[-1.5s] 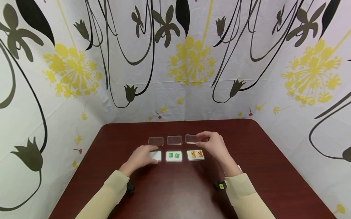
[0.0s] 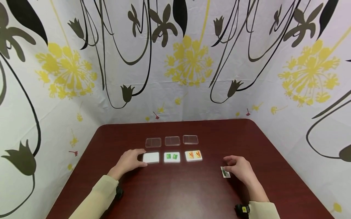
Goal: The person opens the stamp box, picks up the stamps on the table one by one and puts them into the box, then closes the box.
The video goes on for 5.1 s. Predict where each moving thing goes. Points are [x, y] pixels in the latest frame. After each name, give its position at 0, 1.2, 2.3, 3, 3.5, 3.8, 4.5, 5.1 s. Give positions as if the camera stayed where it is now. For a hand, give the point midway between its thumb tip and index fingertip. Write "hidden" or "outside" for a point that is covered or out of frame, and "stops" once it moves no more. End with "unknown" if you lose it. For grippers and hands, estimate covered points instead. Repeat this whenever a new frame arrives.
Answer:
white stamp with green print: [225, 172] [224, 172] [225, 165] [222, 159] [211, 155] [204, 152] [183, 146] [161, 147]
right hand: [227, 164] [229, 171] [227, 163] [224, 157] [214, 153] [206, 152] [186, 146] [163, 146]

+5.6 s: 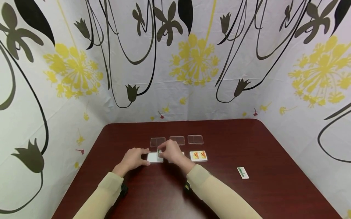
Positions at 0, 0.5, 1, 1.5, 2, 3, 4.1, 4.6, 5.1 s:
right hand: [161, 152] [161, 156] [162, 156] [162, 156] [160, 151] [172, 139] [225, 141] [244, 152] [247, 167]

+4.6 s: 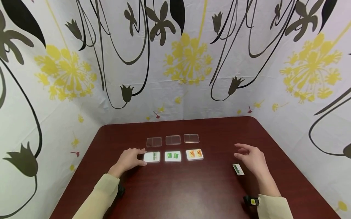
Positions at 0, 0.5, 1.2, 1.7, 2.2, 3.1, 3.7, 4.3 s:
white stamp with green print: [238, 169] [238, 169] [237, 168] [237, 168] [237, 169] [240, 160] [236, 154] [217, 149]
right hand: [238, 149] [241, 163] [238, 167] [238, 168] [239, 169] [241, 158] [238, 153] [220, 149]

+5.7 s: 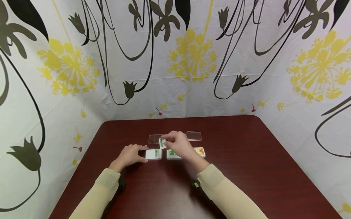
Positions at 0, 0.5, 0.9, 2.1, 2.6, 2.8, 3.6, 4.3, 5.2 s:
white stamp with green print: [163, 143] [153, 147] [150, 151] [149, 154] stops
right hand: [166, 141] [155, 144] [152, 146] [153, 150] [153, 151] [153, 151] [156, 143] [165, 154] [167, 153]

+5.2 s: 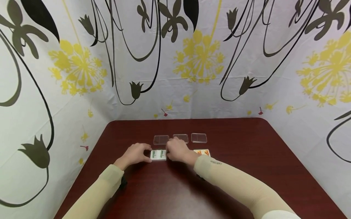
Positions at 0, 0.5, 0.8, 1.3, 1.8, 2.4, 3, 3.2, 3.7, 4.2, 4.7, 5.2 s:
clear plastic box lid: [161, 140] [161, 140] [161, 140] [161, 140] [161, 140] [161, 140] [160, 140] [160, 138] [160, 139] [160, 142] [158, 149] [159, 154]
left hand: [155, 156] [155, 155] [155, 152] [156, 139] stops
right hand: [172, 154] [171, 153] [172, 150] [168, 139] [168, 139] [169, 140] [169, 141] [170, 139] [169, 140] [169, 142] [168, 150] [168, 155]

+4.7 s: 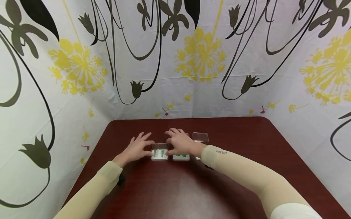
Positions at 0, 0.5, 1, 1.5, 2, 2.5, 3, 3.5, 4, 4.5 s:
left hand: [158, 149] [158, 154] [158, 155] [157, 156] [157, 156] [157, 155] [159, 148] [169, 137] [175, 132] [179, 132]
right hand: [170, 150] [170, 154] [170, 155] [169, 156] [168, 156] [168, 157] [168, 149] [176, 139] [185, 135] [189, 135]

